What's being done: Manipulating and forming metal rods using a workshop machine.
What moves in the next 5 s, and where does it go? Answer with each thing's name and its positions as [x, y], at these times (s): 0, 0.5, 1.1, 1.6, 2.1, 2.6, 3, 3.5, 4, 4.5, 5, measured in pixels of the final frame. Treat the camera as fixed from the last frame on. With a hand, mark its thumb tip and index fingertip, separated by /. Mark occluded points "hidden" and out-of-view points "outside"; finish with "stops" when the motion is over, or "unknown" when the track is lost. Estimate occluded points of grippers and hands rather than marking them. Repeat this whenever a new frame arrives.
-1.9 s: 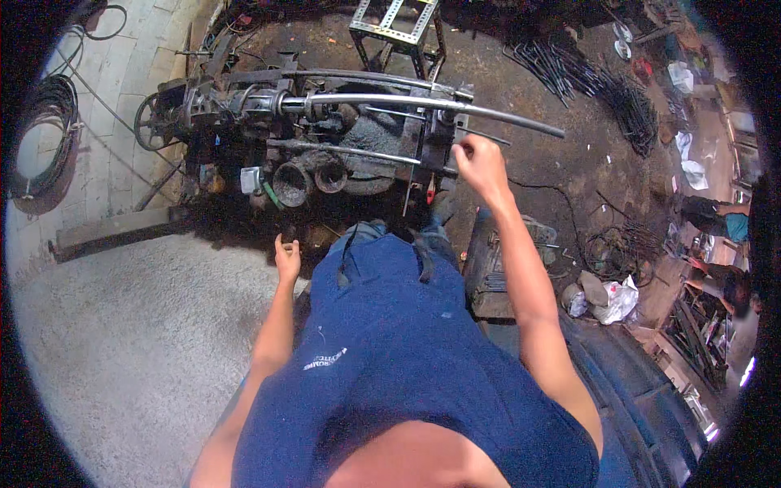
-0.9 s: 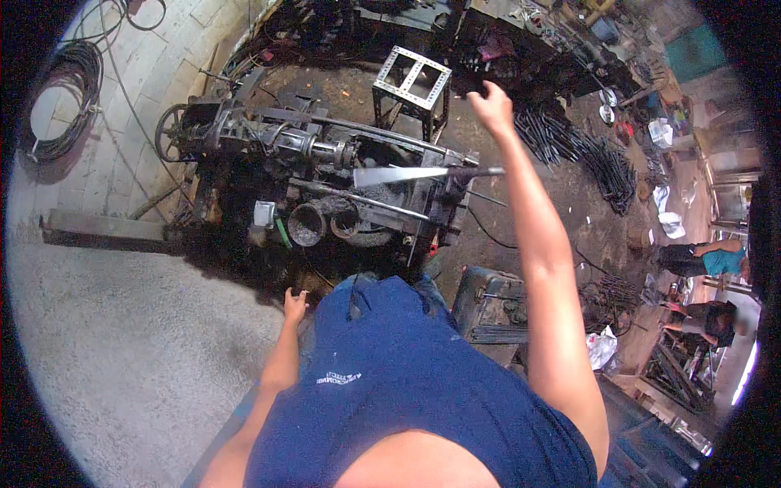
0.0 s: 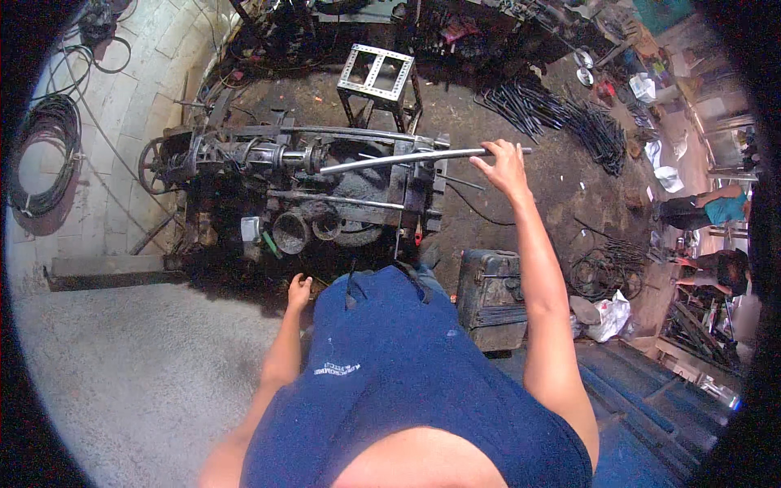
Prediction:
left hand: [309, 278]/[299, 272] [313, 269]/[302, 261] [316, 307]/[305, 302] [310, 304]/[299, 299] [347, 195]/[336, 179] [361, 134]/[342, 145] [379, 103]/[360, 113] [379, 108]/[361, 118] [383, 109]/[367, 122] [312, 146]/[309, 132] [259, 253]/[260, 247]
right hand: [475, 161]/[486, 142] [446, 181]/[448, 171] [439, 175]/[438, 173] [435, 173]/[436, 172] [533, 138]/[515, 135] [530, 163]/[520, 176] [529, 208]/[517, 216] [520, 218]/[508, 227] [523, 207]/[518, 217] [502, 228]/[491, 222] [349, 235]/[352, 233]

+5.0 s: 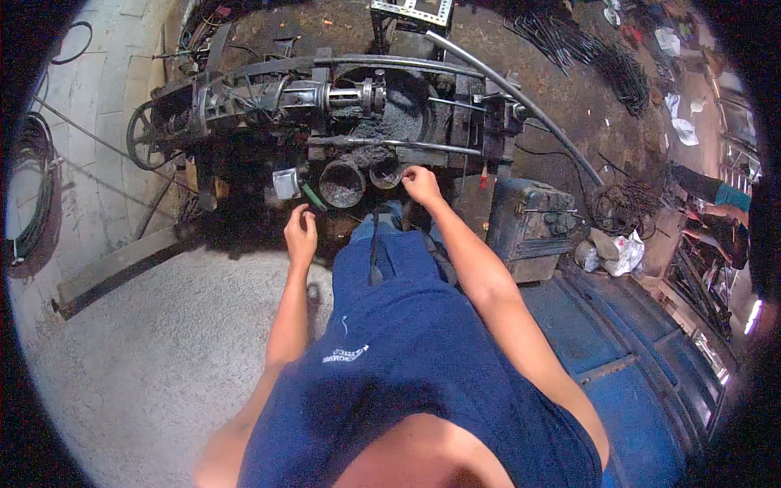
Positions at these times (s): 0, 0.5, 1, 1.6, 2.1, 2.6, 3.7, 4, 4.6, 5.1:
left hand: [307, 212]/[306, 205] [306, 211]/[305, 203] [304, 207]/[304, 199] [393, 145]/[393, 136] [424, 108]/[422, 100] [427, 101]/[437, 97] [433, 104]/[434, 101] stops
right hand: [405, 178]/[407, 174] [411, 175]/[413, 171] [393, 179]/[396, 176] [453, 104]/[453, 100] [451, 102]/[448, 98] [450, 106]/[451, 101] [458, 128]/[464, 106] [458, 139]/[461, 115] stops

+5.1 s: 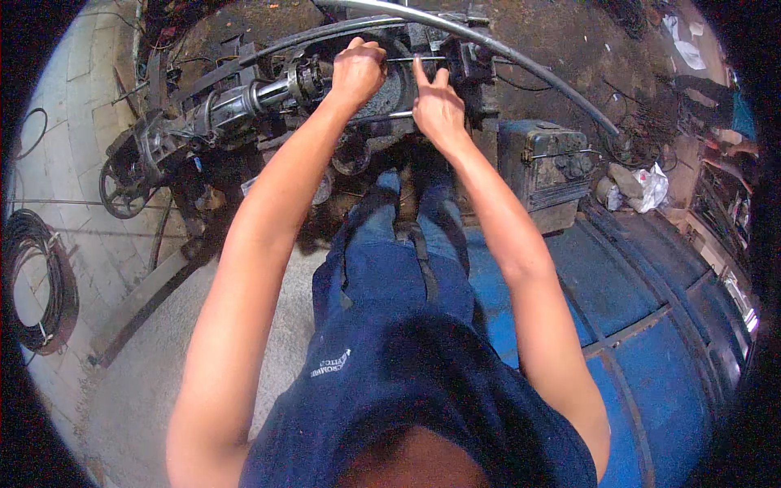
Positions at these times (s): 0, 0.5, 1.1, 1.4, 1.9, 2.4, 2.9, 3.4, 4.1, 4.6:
small red-handled brush: [466, 138] [466, 138] [466, 138] [466, 138] [466, 138] [474, 141] [386, 81] [370, 77] [462, 136] [463, 125]
left hand: [382, 69]/[380, 56] [384, 67]/[381, 54] [362, 161]/[356, 154] [343, 183]/[335, 169] [298, 222]/[288, 208] [298, 212]/[287, 197] [302, 198]/[290, 182] [297, 202]/[285, 185] [292, 196]/[282, 178] [283, 212]/[272, 196]
right hand: [422, 101]/[420, 69] [422, 100]/[421, 65] [386, 156]/[388, 137] [371, 168]/[373, 164] [431, 133]/[440, 132] [465, 141]/[470, 145] [390, 98]/[397, 82] [375, 90]/[381, 81] [460, 149]/[459, 146] [438, 132]/[463, 138]

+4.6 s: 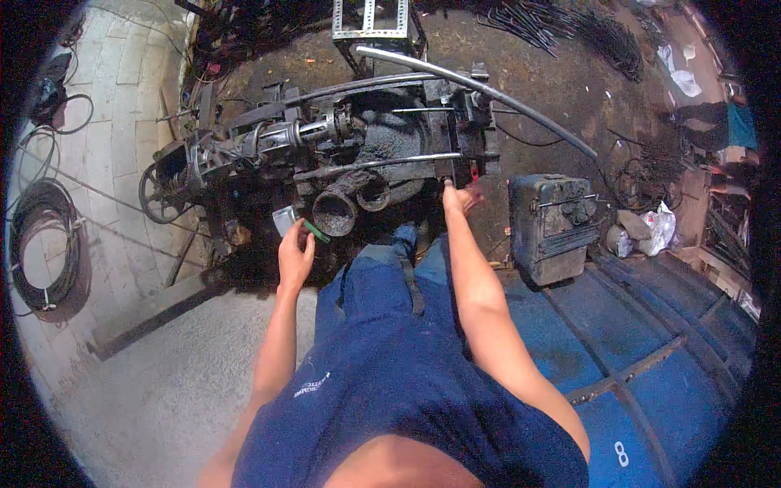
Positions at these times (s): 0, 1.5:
left hand: [310, 235]/[303, 219] [361, 225]/[331, 212]
right hand: [451, 181]/[474, 187] [441, 202]/[436, 198]

